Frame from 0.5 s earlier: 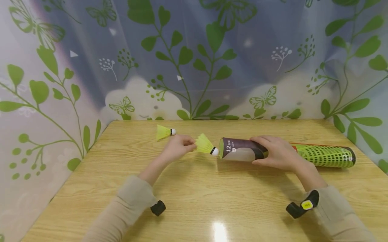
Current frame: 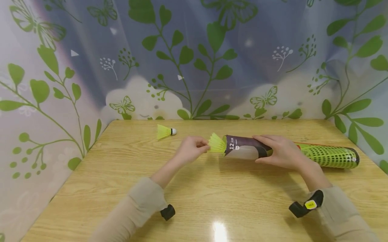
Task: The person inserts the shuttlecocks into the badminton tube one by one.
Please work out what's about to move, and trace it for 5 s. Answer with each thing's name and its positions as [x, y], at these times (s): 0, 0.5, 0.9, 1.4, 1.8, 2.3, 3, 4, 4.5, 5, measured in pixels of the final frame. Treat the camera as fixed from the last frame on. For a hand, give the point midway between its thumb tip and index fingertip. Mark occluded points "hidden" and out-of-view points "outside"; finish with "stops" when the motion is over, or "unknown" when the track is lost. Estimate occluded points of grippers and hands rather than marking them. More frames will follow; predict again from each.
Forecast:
left hand: [209, 146] [217, 147] [220, 147] [223, 149] [224, 149] [223, 151] [189, 138] [158, 132] [161, 134] [162, 133]

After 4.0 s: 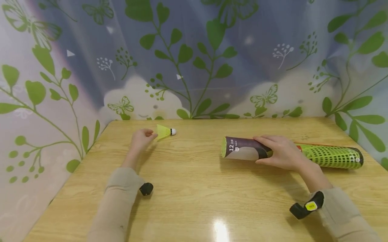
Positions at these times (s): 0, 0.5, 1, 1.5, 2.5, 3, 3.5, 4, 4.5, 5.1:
yellow shuttlecock: [165, 132] [165, 132] [168, 133] [169, 132] [213, 142] [221, 143] [223, 143] [224, 143] [226, 143] [228, 142]
left hand: [157, 132] [160, 134] [162, 133] [163, 131] [203, 142] [213, 143] [217, 143] [219, 142] [222, 144] [227, 145]

